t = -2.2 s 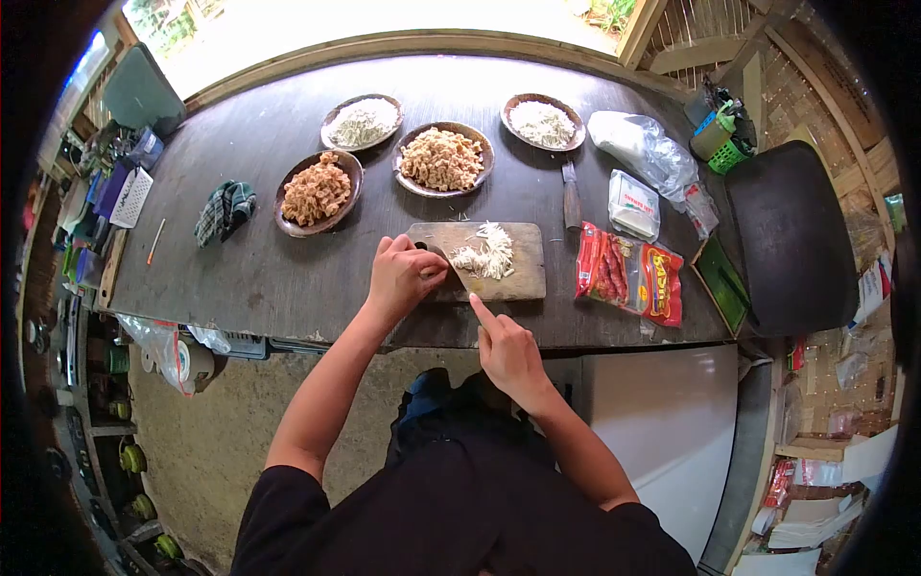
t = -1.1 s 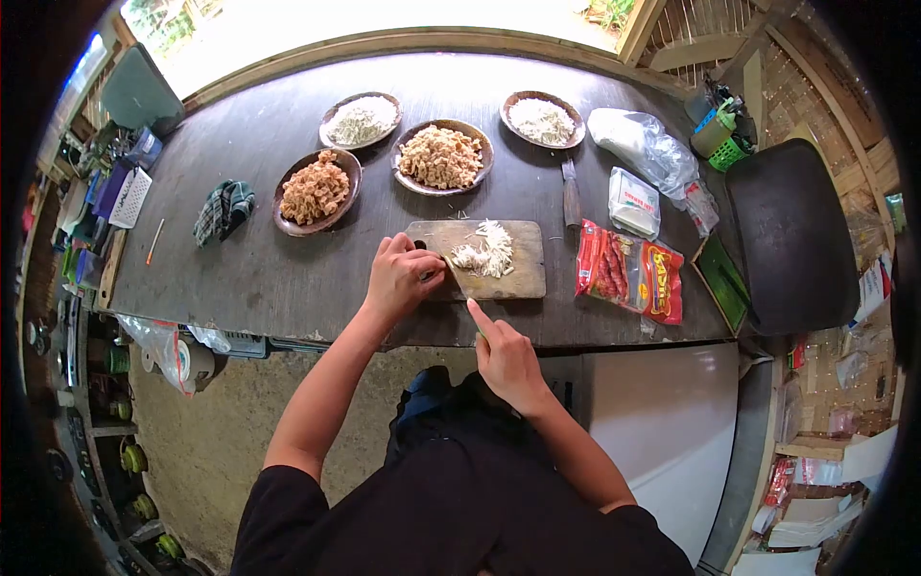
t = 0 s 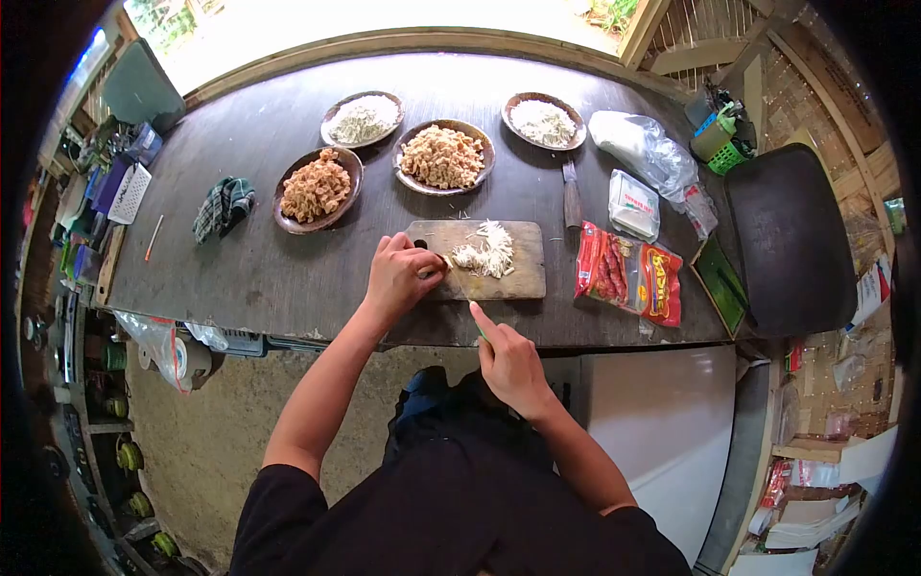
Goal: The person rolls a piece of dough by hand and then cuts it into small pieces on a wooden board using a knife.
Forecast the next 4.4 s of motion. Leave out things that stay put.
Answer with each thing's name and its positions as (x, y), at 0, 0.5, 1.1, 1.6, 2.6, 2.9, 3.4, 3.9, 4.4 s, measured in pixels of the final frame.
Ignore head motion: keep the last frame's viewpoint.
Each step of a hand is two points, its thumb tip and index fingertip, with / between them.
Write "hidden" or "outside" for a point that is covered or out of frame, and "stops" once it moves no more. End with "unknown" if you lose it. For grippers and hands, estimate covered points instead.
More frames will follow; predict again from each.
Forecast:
right hand: (483, 340)/(475, 301) (482, 335)/(474, 296) (481, 335)/(473, 296) (478, 329)/(470, 291) (475, 339)/(468, 298) (469, 332)/(465, 293) (463, 336)/(460, 296) (462, 343)/(460, 303) (468, 343)/(466, 302)

